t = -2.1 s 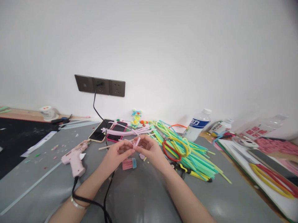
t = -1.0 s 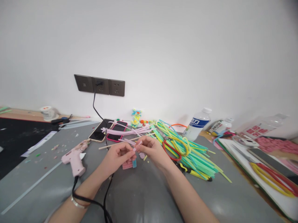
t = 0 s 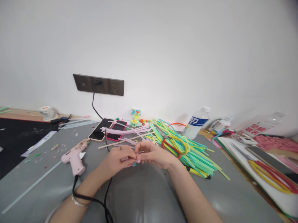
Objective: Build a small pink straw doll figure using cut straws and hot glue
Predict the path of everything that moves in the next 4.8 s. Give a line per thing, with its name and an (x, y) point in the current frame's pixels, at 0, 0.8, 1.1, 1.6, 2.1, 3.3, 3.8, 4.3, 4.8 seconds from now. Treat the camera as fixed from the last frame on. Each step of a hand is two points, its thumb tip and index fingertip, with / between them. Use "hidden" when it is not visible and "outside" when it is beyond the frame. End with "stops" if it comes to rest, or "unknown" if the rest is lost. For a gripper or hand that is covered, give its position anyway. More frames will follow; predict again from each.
small coiled pink pipe-cleaner piece: (137, 155) (135, 152) (135, 149) (132, 144) (131, 143) (130, 143) (131, 144) (130, 144) (132, 147)
left hand: (136, 158)/(138, 160) (136, 157)/(137, 151) (135, 152)/(135, 151) (131, 146)/(132, 145) (130, 145)/(131, 145) (128, 146)/(128, 149) (129, 146)/(128, 149) (128, 146)/(128, 149) (129, 148)/(129, 150)
right hand: (136, 159)/(136, 153) (135, 153)/(139, 151) (133, 149)/(137, 148) (133, 144)/(133, 145) (133, 144)/(132, 146) (134, 144)/(132, 146) (135, 143)/(133, 145) (135, 143)/(133, 144) (138, 148)/(137, 151)

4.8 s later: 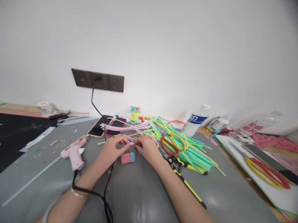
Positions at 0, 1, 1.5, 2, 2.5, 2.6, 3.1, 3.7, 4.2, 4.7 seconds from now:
long pink pipe cleaner: (142, 136) (147, 134) (147, 135) (149, 135) (149, 135) (149, 135) (150, 136) (150, 136) stops
left hand: (128, 144)/(129, 146) (128, 142)/(129, 142) (128, 142)/(129, 142) (129, 142)/(128, 141) stops
right hand: (137, 145)/(136, 147) (134, 138)/(137, 139) (133, 137)/(135, 139) stops

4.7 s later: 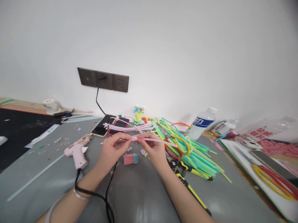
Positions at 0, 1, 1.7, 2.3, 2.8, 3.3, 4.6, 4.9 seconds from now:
small coiled pink pipe-cleaner piece: (134, 139) (134, 139) (135, 140) (133, 140) (134, 140) (133, 142) (133, 140) (134, 147)
long pink pipe cleaner: (155, 140) (156, 143) (154, 153) (148, 146) (149, 143) (149, 144) (148, 147) (146, 141)
left hand: (130, 141)/(131, 141) (129, 143)/(133, 141) (129, 144)/(134, 143) (133, 138)/(132, 140) (133, 142)/(136, 145) (136, 144)/(131, 149) (134, 139)/(130, 145) (137, 146)/(131, 151)
right hand: (138, 139)/(138, 139) (139, 140)/(139, 143) (141, 142)/(141, 146) (138, 142)/(136, 144) (137, 141)/(136, 144) (137, 143)/(134, 146) (135, 143)/(133, 144) (137, 146)/(136, 147)

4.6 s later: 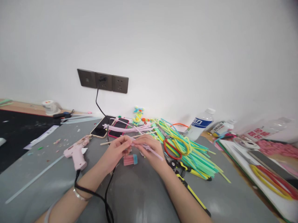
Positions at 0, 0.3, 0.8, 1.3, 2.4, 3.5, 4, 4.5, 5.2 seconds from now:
small coiled pink pipe-cleaner piece: (132, 141) (134, 148) (136, 153) (137, 152) (137, 156) (131, 142) (133, 143) (135, 143) (138, 156)
long pink pipe cleaner: (148, 148) (145, 142) (143, 144) (142, 141) (142, 145) (138, 150) (143, 144) (143, 144) (143, 149)
left hand: (133, 140)/(130, 146) (137, 147)/(131, 152) (141, 154)/(133, 159) (140, 153)/(132, 158) (140, 156)/(135, 161) (133, 141)/(131, 144) (135, 144)/(133, 143) (134, 146)/(134, 148) (140, 154)/(137, 162)
right hand: (135, 144)/(133, 145) (137, 147)/(136, 147) (137, 152)/(137, 153) (137, 148)/(137, 151) (139, 152)/(138, 153) (134, 149)/(133, 148) (137, 143)/(136, 145) (137, 146)/(136, 146) (140, 153)/(139, 154)

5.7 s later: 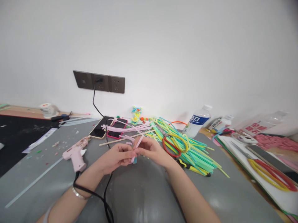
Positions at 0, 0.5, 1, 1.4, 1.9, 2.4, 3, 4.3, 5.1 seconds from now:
small coiled pink pipe-cleaner piece: (135, 154) (134, 149) (131, 142) (130, 142) (129, 142) (131, 141) (134, 152) (133, 149) (132, 146)
long pink pipe cleaner: (137, 146) (138, 144) (132, 143) (131, 143) (130, 142) (132, 141) (135, 151) (133, 149) (132, 146)
left hand: (138, 154)/(133, 160) (136, 150)/(130, 157) (132, 142)/(130, 148) (132, 141)/(130, 145) (129, 139)/(127, 145) (131, 140)/(132, 140) (136, 150)/(132, 156) (136, 148)/(132, 152) (134, 145)/(130, 149)
right hand: (135, 151)/(135, 151) (135, 146)/(136, 149) (136, 146)/(132, 148) (135, 144)/(132, 147) (132, 146)/(129, 146) (135, 143)/(132, 144) (135, 148)/(135, 151) (135, 147)/(136, 150) (134, 145)/(136, 150)

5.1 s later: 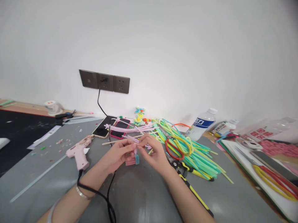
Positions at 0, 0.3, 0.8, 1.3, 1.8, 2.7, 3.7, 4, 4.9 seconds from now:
left hand: (138, 146)/(134, 149) (136, 142)/(135, 145) (137, 143)/(135, 144) (137, 145)/(135, 142) (137, 143)/(136, 144) (134, 140)/(133, 143) (135, 143)/(134, 144) stops
right hand: (138, 145)/(140, 151) (138, 147)/(136, 150) (140, 143)/(137, 144) (138, 143)/(137, 144) (140, 142)/(137, 142) (139, 140)/(138, 142) stops

